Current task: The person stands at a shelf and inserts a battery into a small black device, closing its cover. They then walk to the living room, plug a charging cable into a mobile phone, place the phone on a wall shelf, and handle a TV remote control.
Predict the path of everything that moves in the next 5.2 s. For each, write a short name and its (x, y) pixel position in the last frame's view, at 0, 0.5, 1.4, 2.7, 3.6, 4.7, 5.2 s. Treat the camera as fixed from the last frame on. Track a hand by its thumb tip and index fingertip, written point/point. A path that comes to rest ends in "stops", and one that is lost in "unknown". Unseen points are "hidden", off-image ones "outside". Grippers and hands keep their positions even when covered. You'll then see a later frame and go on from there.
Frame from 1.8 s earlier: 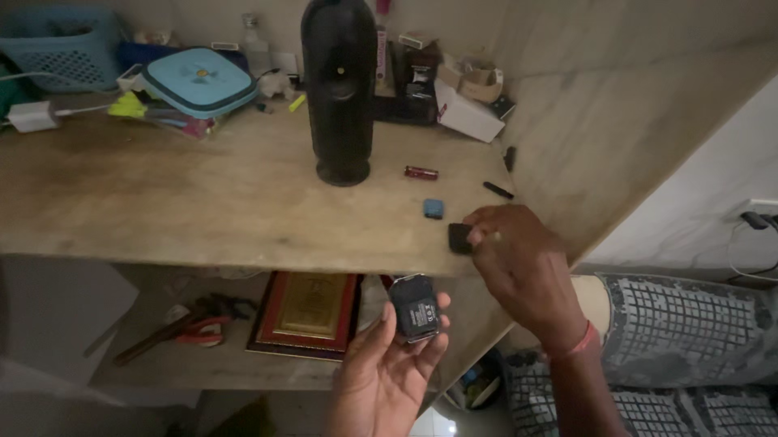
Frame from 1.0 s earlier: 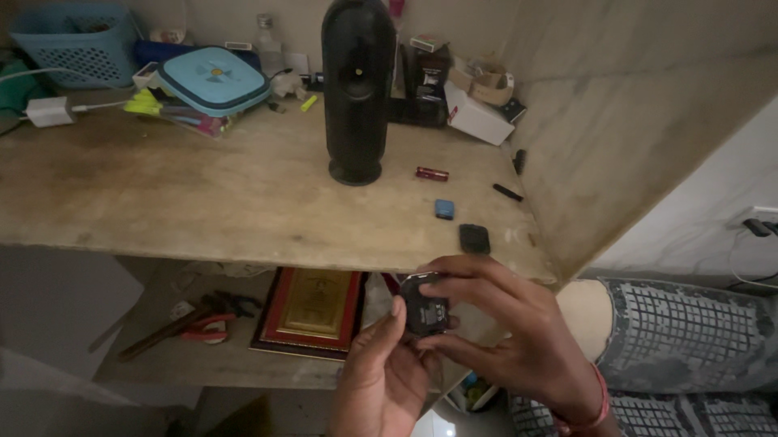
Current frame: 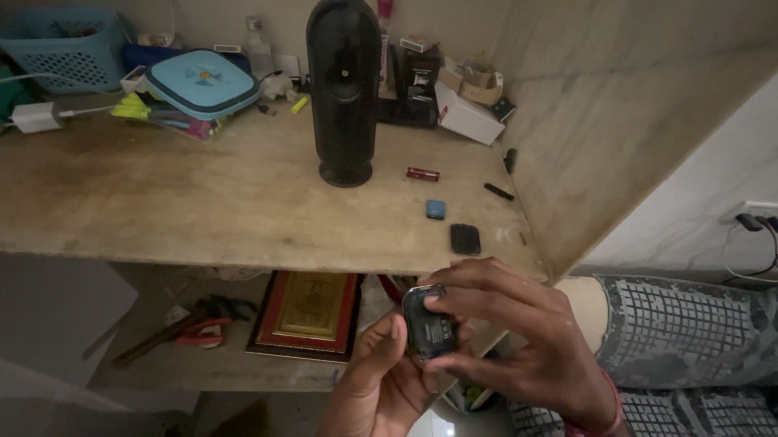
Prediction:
small black device body: (429, 320) (424, 312) (402, 309) (408, 303) (405, 306) (400, 305) (402, 298)
flat blue battery: (435, 209) (435, 209) (435, 208) (516, 288) (480, 323) (482, 305) (473, 297)
flat black battery with white print: (435, 330) (429, 322) (407, 317) (413, 311) (410, 313) (405, 312) (408, 306)
left hand: (394, 314)/(435, 302) (391, 312)/(429, 298) (376, 315)/(392, 312) (381, 306)/(411, 290) (377, 311)/(407, 292) (375, 311)/(405, 288) (375, 306)/(408, 285)
right hand: (434, 373)/(427, 302) (427, 363)/(425, 289) (432, 213)/(438, 198) (515, 290)/(519, 279) (483, 336)/(501, 333) (502, 301)/(490, 289) (495, 291)/(457, 286)

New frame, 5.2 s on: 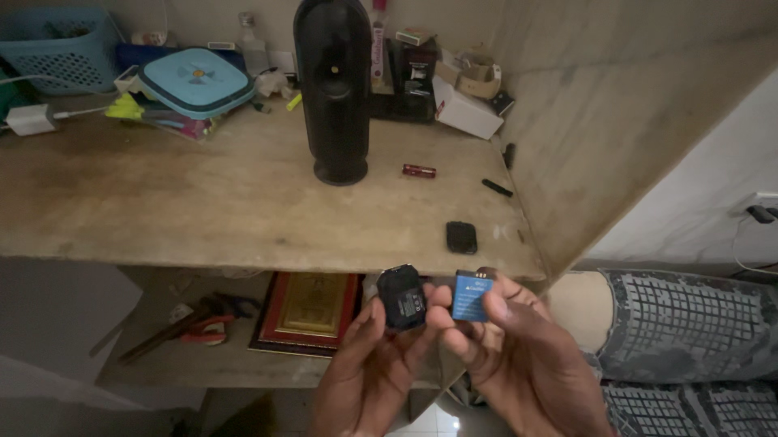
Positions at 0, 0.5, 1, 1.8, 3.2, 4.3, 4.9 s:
small black device body: (401, 297) (410, 276) (411, 183) (426, 146) (411, 147) (402, 166) (413, 166)
flat blue battery: (472, 296) (480, 261) (475, 171) (468, 160) hidden (515, 189) (492, 171)
flat black battery with white print: (407, 305) (415, 284) (415, 193) (427, 160) (417, 158) (402, 177) (416, 177)
left hand: (373, 305)/(407, 284) (382, 284)/(419, 269) (373, 195)/(409, 180) (389, 162)/(404, 153) (382, 164)/(391, 165) (357, 168)/(407, 147) (371, 176)/(381, 180)
right hand: (494, 290)/(456, 285) (510, 263)/(474, 231) (505, 172)/(478, 133) (486, 158)/(477, 123) (453, 175)/(448, 144) (542, 169)/(516, 158) (517, 155)/(488, 143)

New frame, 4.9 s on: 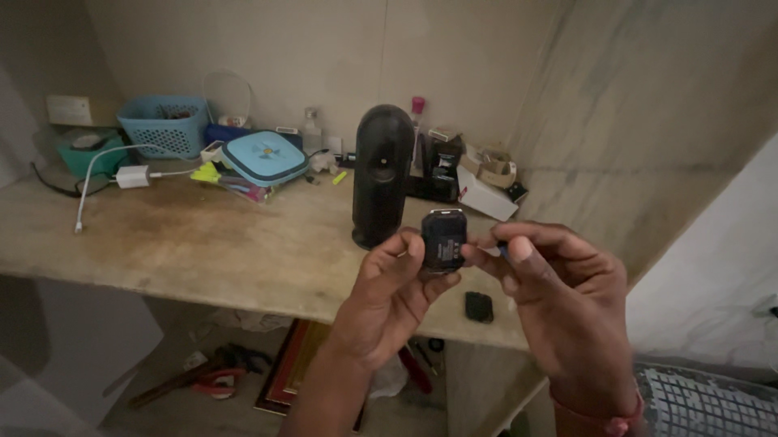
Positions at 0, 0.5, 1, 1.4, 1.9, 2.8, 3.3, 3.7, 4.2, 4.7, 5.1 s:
small black device body: (444, 240) (453, 245) (445, 238) (450, 241) (444, 250) (386, 250) (392, 245) (417, 251) (429, 276) (407, 287) (397, 283)
flat blue battery: (503, 249) (513, 249) (512, 262) (515, 265) (498, 260) (428, 253) (450, 255) (472, 252) (479, 270) (453, 270) (442, 269)
flat black battery with white print: (445, 249) (453, 252) (447, 247) (451, 250) (445, 257) (414, 253) (398, 251) (422, 260) (432, 285) (412, 296) (402, 291)
left hand: (411, 245)/(418, 249) (434, 252)/(439, 252) (418, 246)/(432, 245) (429, 256)/(435, 247) (429, 264)/(428, 254) (374, 264)/(377, 252) (371, 258)/(381, 252) (401, 270)/(404, 260) (415, 295)/(408, 287) (395, 311)/(389, 297) (386, 303)/(378, 289)
right hand: (521, 239)/(500, 229) (468, 259)/(483, 239) (462, 253)/(468, 248) (466, 253)/(467, 247) (456, 257)/(459, 255) (397, 255)/(400, 255) (404, 258)/(411, 245) (430, 255)/(434, 246) (441, 275)/(443, 268) (414, 280)/(423, 280) (406, 283)/(413, 285)

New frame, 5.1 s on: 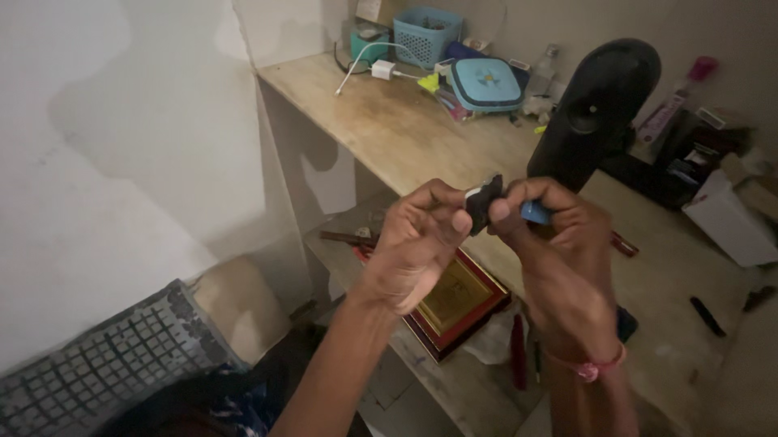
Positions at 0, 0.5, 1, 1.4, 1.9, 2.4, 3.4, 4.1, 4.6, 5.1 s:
small black device body: (484, 204) (482, 188) (490, 200) (501, 203) (524, 207) (545, 222) (553, 225) (555, 223) (571, 214) (585, 231)
flat blue battery: (536, 214) (548, 226) hidden hidden hidden hidden (582, 269) hidden hidden hidden
flat black battery with white print: (484, 214) (482, 199) (485, 210) (496, 212) hidden hidden hidden hidden hidden (575, 240)
left hand: (463, 215)/(466, 204) (446, 191)/(474, 193) (461, 189)/(475, 186) (476, 208)/(481, 186) (520, 226)/(506, 214) (535, 242)/(532, 211) (551, 253)/(544, 216) (539, 240)/(533, 217) (552, 241)/(551, 214) (559, 236)/(564, 219)
right hand: (489, 204)/(496, 213) (489, 217)/(513, 198) (513, 205)/(488, 200) (522, 208)/(486, 198) (521, 228)/(511, 220) (539, 245)/(525, 236) (547, 250)/(551, 230) (567, 247)/(544, 247) (572, 231)/(550, 262) (601, 255)/(561, 247)

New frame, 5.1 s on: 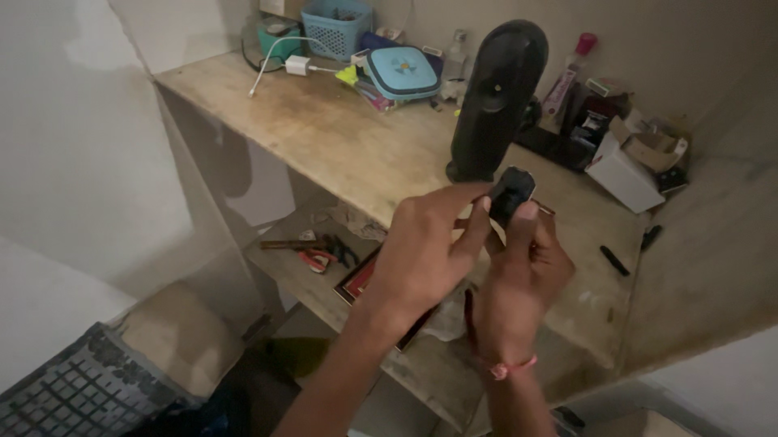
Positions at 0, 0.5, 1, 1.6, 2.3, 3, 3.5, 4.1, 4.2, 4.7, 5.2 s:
small black device body: (512, 194) (547, 220) (603, 246) (632, 257) (637, 256) (549, 247) (494, 238) (444, 235) (441, 231) stops
flat blue battery: hidden hidden hidden (631, 303) (630, 302) hidden hidden (535, 244) (544, 239) (590, 218) (581, 232)
flat black battery with white print: (504, 204) (512, 194) (525, 198) (508, 221) (507, 236) hidden hidden (504, 227) (504, 227) (515, 203) (539, 200)
left hand: (489, 202)/(491, 185) (495, 192)/(503, 184) (507, 193)/(520, 195) (505, 214)/(507, 208) (501, 222)/(506, 223) (523, 224)/(544, 233) (474, 224)/(501, 220) (429, 228)/(449, 222) (426, 227)/(448, 219) (419, 223)/(446, 217) (419, 221)/(448, 214)
right hand: (528, 213)/(493, 213) (576, 234)/(542, 216) (646, 262)/(608, 241) (674, 277)/(631, 259) (682, 279)/(636, 257) (586, 255)/(543, 239) (522, 239)/(486, 236) (503, 227)/(510, 213) (503, 233)/(529, 211) (504, 219)/(537, 196) (537, 212)/(553, 202)

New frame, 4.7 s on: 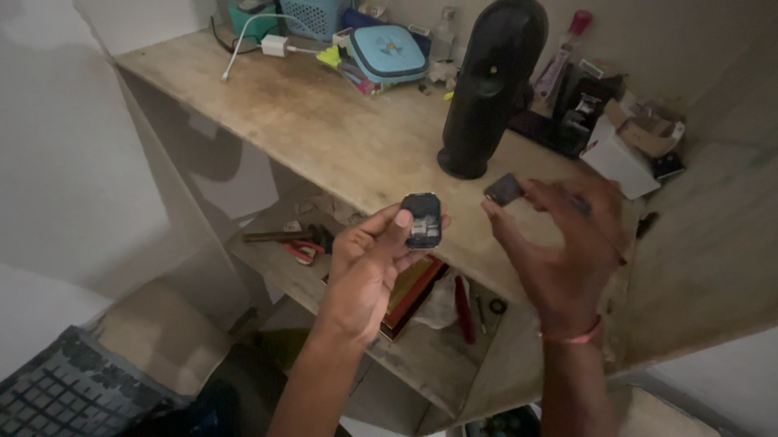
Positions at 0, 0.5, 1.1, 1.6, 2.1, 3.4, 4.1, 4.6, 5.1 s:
small black device body: (421, 221) (423, 218) (429, 224) (436, 232) (436, 232) (448, 229) (458, 234) (458, 240) (464, 243)
flat blue battery: (581, 206) (571, 221) (552, 230) (539, 222) (525, 216) (528, 246) (518, 259) (528, 247) (531, 249)
flat black battery with white print: (503, 191) (529, 187) (568, 192) (531, 188) (491, 190) (480, 229) hidden hidden hidden
left hand: (403, 214)/(431, 207) (403, 212)/(433, 203) (407, 217)/(436, 205) (412, 224)/(444, 212) (413, 226)/(439, 214) (427, 224)/(454, 214) (439, 226)/(466, 219) (442, 229)/(467, 223) (448, 233)/(473, 227)
right hand: (492, 208)/(526, 184) (526, 201)/(542, 189) (603, 190)/(547, 203) (560, 185)/(512, 190) (491, 205)/(490, 183) (511, 248)/(529, 217) (516, 266)/(527, 242) (538, 255)/(538, 233) (560, 247)/(537, 241)

